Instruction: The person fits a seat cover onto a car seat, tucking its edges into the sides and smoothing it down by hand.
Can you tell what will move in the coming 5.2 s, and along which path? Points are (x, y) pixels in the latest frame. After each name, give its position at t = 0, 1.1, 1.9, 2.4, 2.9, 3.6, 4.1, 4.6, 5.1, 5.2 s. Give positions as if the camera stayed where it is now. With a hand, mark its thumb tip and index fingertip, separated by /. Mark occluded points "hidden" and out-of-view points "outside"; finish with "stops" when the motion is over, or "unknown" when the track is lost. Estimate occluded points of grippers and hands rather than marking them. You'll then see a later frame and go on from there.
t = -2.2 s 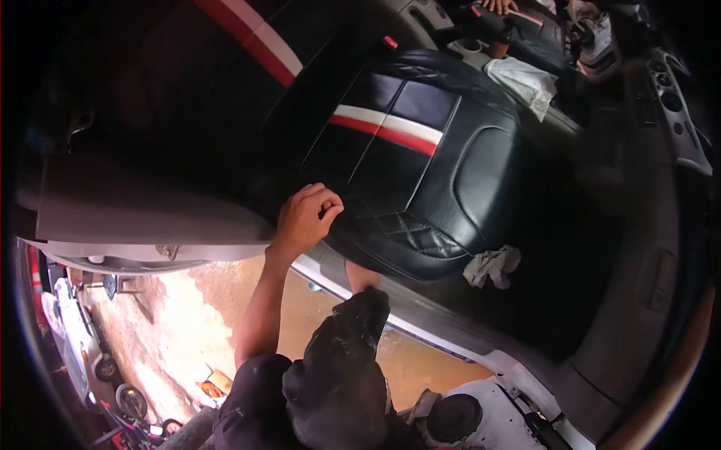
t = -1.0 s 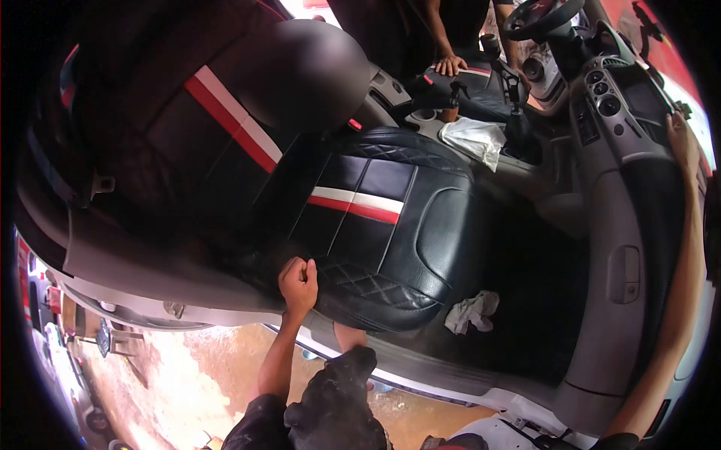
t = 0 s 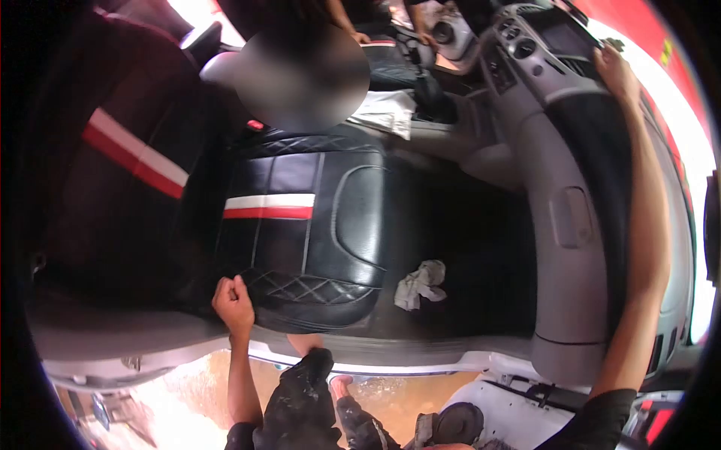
left hand: (236, 276)/(234, 294) (227, 290)/(225, 292) (222, 288)/(221, 290) (224, 284)/(220, 281) (238, 269)/(237, 264) (233, 275)/(234, 267) (233, 279)/(231, 274) (227, 288)/(223, 282) stops
right hand: (594, 49)/(601, 53) (594, 48)/(602, 56) (594, 49)/(602, 54) (594, 49)/(601, 55) (593, 50)/(601, 56) (595, 51)/(602, 57) (581, 68)/(586, 52) (592, 89)/(600, 69) (599, 89)/(608, 77) (597, 87)/(605, 73)

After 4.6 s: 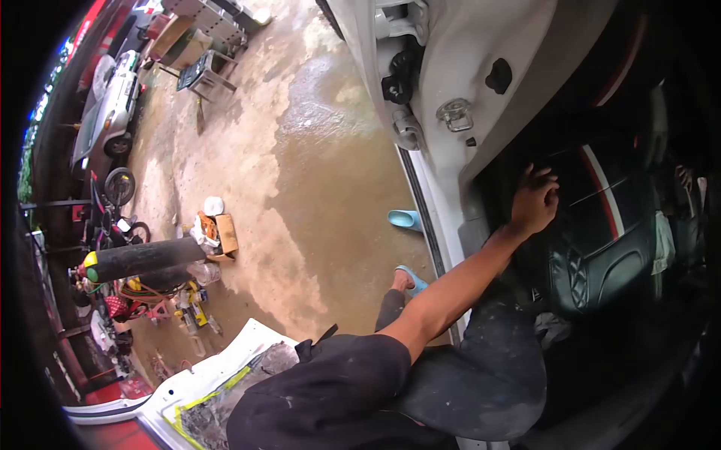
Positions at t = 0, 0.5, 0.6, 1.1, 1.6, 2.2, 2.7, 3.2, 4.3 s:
black seat cover with red and white stripe: (595, 223) (595, 223) (595, 223) (595, 223) (598, 219) (608, 225) (613, 223) (589, 211) (587, 210)
left hand: (552, 192)/(556, 187) (550, 191)/(556, 187) (550, 191)/(557, 188) (561, 205)/(560, 172) (587, 211)/(590, 169) (597, 239)/(613, 202) (612, 263)/(631, 231) (583, 148)/(581, 123) (561, 136)/(544, 112)

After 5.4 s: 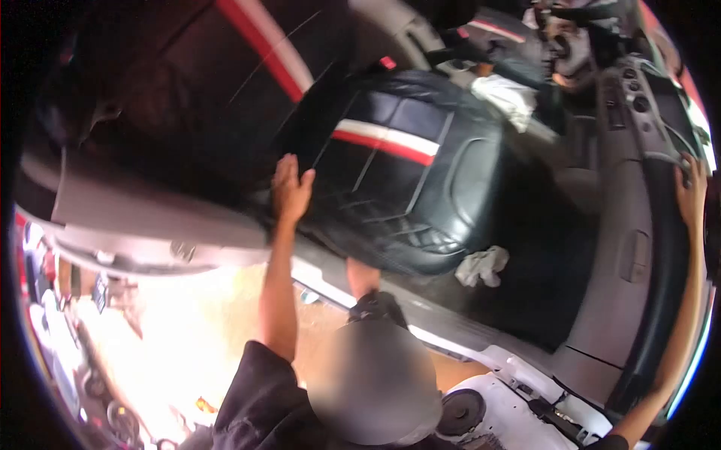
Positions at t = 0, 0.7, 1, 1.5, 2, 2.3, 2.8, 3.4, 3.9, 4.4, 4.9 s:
black seat cover with red and white stripe: (397, 166) (390, 170) (396, 169) (402, 164) (399, 167) (397, 167) (399, 167) (420, 161) (407, 160) (406, 161) (403, 166)
left hand: (311, 175)/(294, 159) (367, 225)/(329, 197) (334, 167)/(296, 154) (362, 162)/(330, 140) (337, 124)/(312, 109) (328, 116)/(315, 105) (313, 149)/(301, 130) (457, 207)/(444, 165) (372, 129)/(354, 111) (410, 100)/(382, 86) (376, 101)/(366, 82)

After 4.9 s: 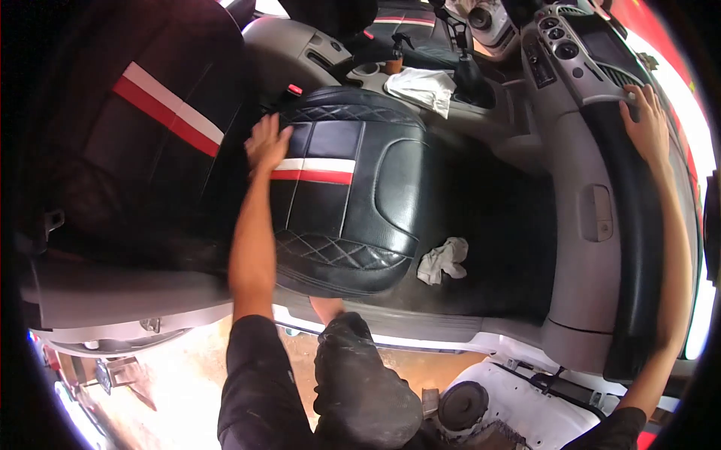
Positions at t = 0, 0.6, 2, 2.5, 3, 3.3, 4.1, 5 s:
black seat cover with red and white stripe: (332, 188) (329, 184) (274, 197) (274, 197) (274, 197) (274, 197) (330, 185) (327, 185)
left hand: (290, 132)/(277, 116) (259, 148)/(247, 135) (549, 410)/(501, 399) (469, 414)/(424, 406) outside/(412, 427) (421, 201)/(397, 219) (253, 159)/(242, 147) (252, 160)/(242, 151)

